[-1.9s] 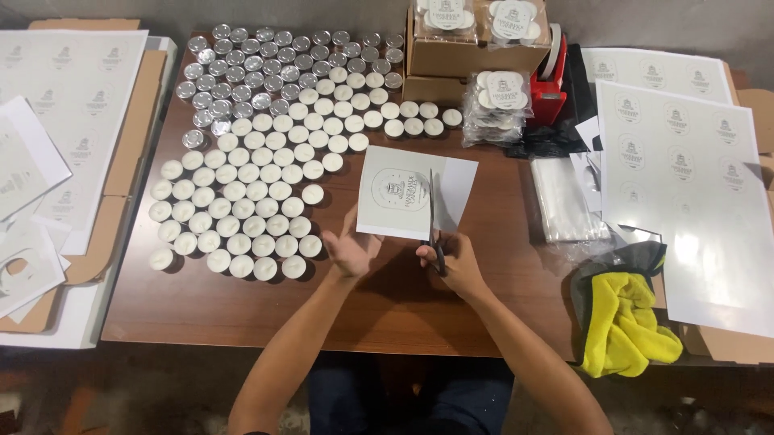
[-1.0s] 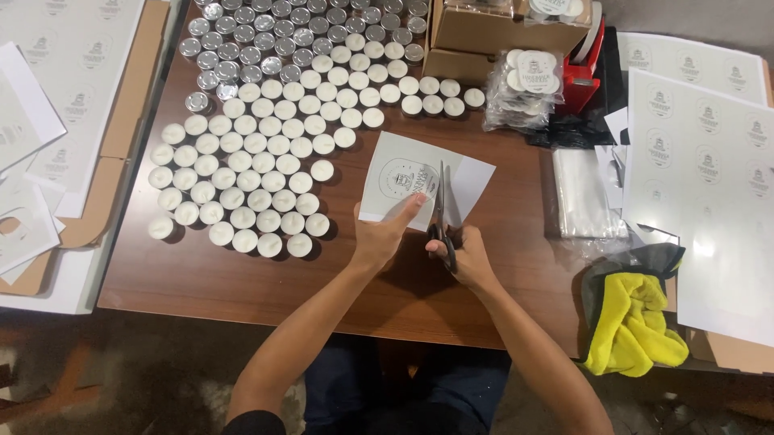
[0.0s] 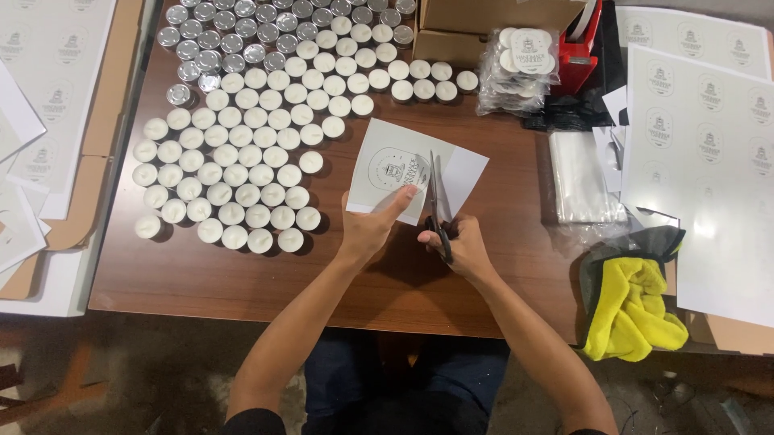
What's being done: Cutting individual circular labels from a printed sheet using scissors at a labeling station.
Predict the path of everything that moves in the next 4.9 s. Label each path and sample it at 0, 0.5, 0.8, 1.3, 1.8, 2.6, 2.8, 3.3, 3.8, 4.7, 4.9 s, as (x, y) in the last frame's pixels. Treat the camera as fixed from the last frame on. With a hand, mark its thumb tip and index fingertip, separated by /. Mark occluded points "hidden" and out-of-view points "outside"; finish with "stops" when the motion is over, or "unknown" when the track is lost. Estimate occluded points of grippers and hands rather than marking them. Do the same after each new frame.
black-handled scissors: (437, 215) (440, 214) (440, 215) (418, 218) (433, 213) (439, 213) (439, 215) (436, 213) (440, 212) stops
paper piece with one printed label: (403, 172) (406, 173) (403, 173) (357, 146) (388, 159) (406, 174) stops
left hand: (415, 196)/(403, 171) (419, 195)/(409, 174) (416, 194)/(404, 169) (374, 161)/(347, 138) (403, 176)/(385, 153) (422, 191)/(411, 183) (421, 192)/(410, 182) (416, 196)/(405, 176) (418, 199)/(406, 175) (418, 200)/(410, 174) (417, 198)/(411, 179)
right hand: (413, 233)/(430, 243) (415, 233)/(432, 244) (417, 234)/(434, 248) (416, 246)/(432, 261) (419, 237)/(432, 249) (411, 232)/(429, 237) (416, 235)/(434, 237) (416, 229)/(433, 230) (418, 230)/(436, 236) (428, 235)/(446, 242) (432, 238)/(448, 243)

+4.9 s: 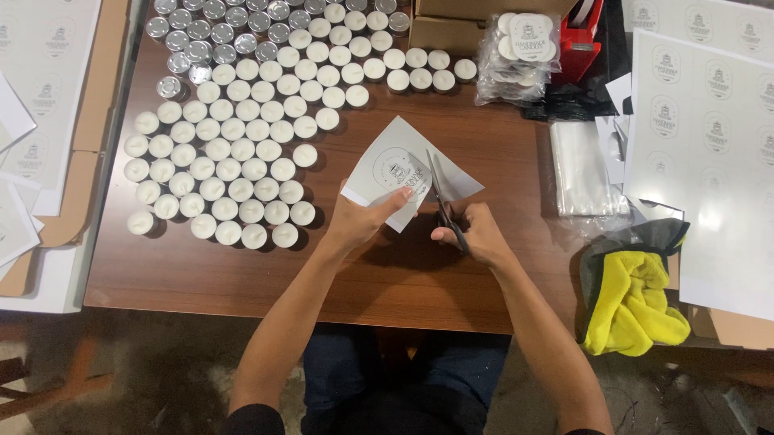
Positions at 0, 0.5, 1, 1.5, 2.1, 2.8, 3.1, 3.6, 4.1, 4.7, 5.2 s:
paper piece with one printed label: (402, 173) (402, 176) (406, 165) (396, 163) (401, 168) (398, 167) (383, 160) (372, 150) (391, 161) (405, 170) (408, 173)
left hand: (413, 193)/(407, 174) (412, 197)/(409, 173) (391, 179)/(397, 160) (418, 173)/(399, 176) (416, 185)/(402, 174) (414, 186)/(404, 173) (396, 171)/(389, 167) (385, 162)/(375, 157) (418, 171)/(405, 166) (432, 186)/(419, 188) (433, 191)/(424, 188)

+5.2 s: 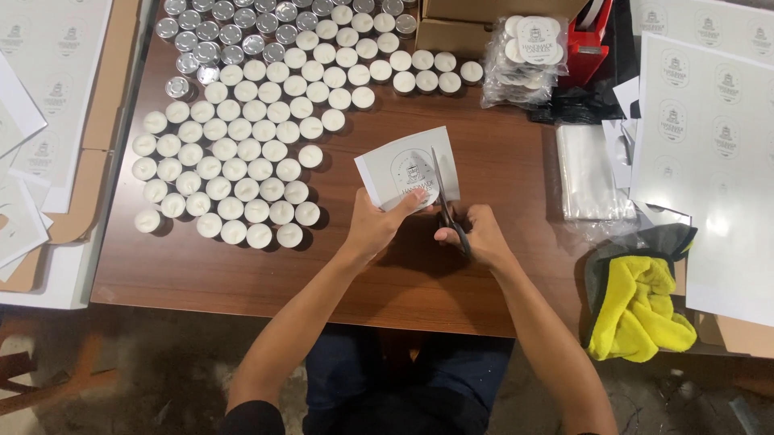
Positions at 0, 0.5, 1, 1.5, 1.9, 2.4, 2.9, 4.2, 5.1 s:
paper piece with one printed label: (412, 174) (413, 174) (416, 177) (421, 181) (423, 184) (420, 186) (418, 188) (415, 200) (414, 208)
left hand: (437, 192)/(428, 189) (437, 191)/(428, 188) (439, 196)/(432, 190) (442, 199)/(433, 197) (444, 202)/(436, 197) (432, 207)/(427, 201) (426, 208)/(420, 201) (423, 225)/(418, 215) (417, 234)/(414, 223)
right hand: (427, 232)/(445, 238) (426, 233)/(446, 241) (429, 231)/(446, 237) (430, 226)/(446, 234) (430, 227)/(445, 234) (433, 234)/(449, 237) (432, 235)/(451, 239) (442, 245)/(460, 243) (443, 249)/(462, 242)

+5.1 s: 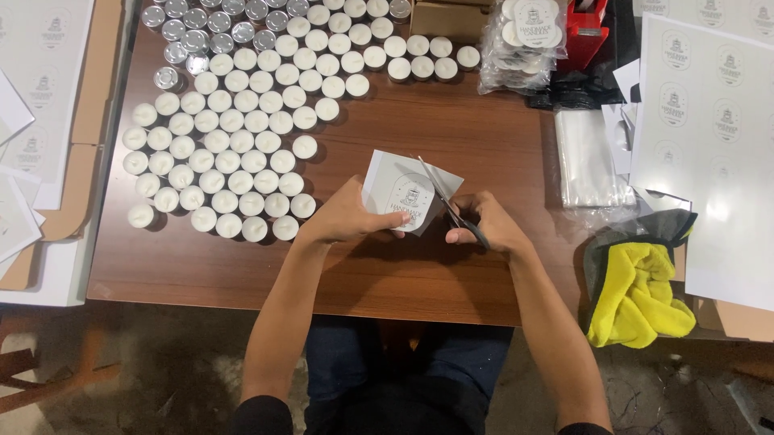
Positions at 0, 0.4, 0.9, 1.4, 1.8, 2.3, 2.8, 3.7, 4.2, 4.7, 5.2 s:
black-handled scissors: (452, 209) (450, 208) (454, 190) (450, 190) (451, 191) (451, 193) (450, 194) (449, 199) (446, 203) stops
paper piece with one printed label: (411, 197) (407, 197) (418, 153) (409, 153) (408, 153) (407, 156) (404, 159) (399, 168) (400, 176) (398, 180) (398, 182)
left hand: (414, 223)/(411, 212) (404, 217)/(400, 209) (447, 156)/(436, 149) (437, 158)/(432, 156) (435, 162)/(433, 156) (433, 168)/(431, 161) (430, 172)/(430, 164) (427, 181)/(425, 175) (424, 192)/(421, 180) (424, 196)/(422, 182) (420, 201)/(420, 186)
right hand: (441, 238)/(460, 231) (440, 238)/(458, 229) (428, 206)/(444, 214) (429, 211)/(444, 216) (428, 213)/(446, 219) (430, 216)/(447, 220) (432, 221)/(451, 223) (432, 225)/(449, 227) (433, 230)/(451, 227) stops

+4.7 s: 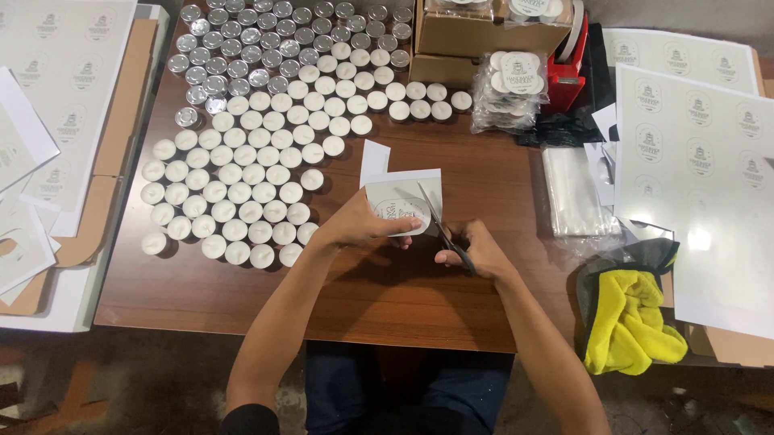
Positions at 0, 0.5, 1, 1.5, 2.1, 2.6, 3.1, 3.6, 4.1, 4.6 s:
paper piece with one printed label: (402, 211) (401, 214) (413, 199) (407, 197) (406, 202) (404, 201) (403, 204) (412, 191) (409, 189) (405, 191)
left hand: (425, 227)/(423, 214) (421, 231)/(421, 217) (418, 194)/(412, 200) (433, 201)/(423, 200) (429, 207)/(426, 203) (426, 209)/(424, 199) (425, 215)/(422, 208) (430, 198)/(427, 200) (429, 198)/(427, 206) (423, 199)/(423, 209)

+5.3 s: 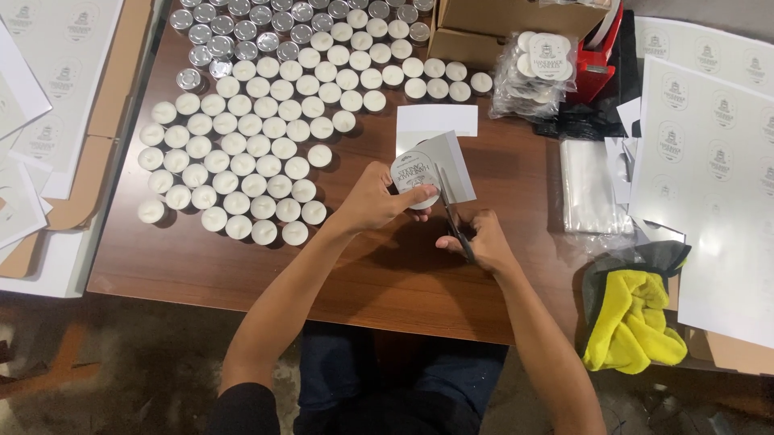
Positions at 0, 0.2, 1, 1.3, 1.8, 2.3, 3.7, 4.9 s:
paper piece with one printed label: (417, 178) (419, 181) (424, 186) (425, 186) (428, 193) (430, 194) (412, 184) (422, 203)
left hand: (436, 191)/(435, 198) (438, 193)/(435, 201) (441, 199)/(438, 207) (442, 201)/(439, 209) (445, 209)/(442, 216) (444, 214)/(442, 219) (422, 168)/(422, 180) (433, 191)/(436, 197)

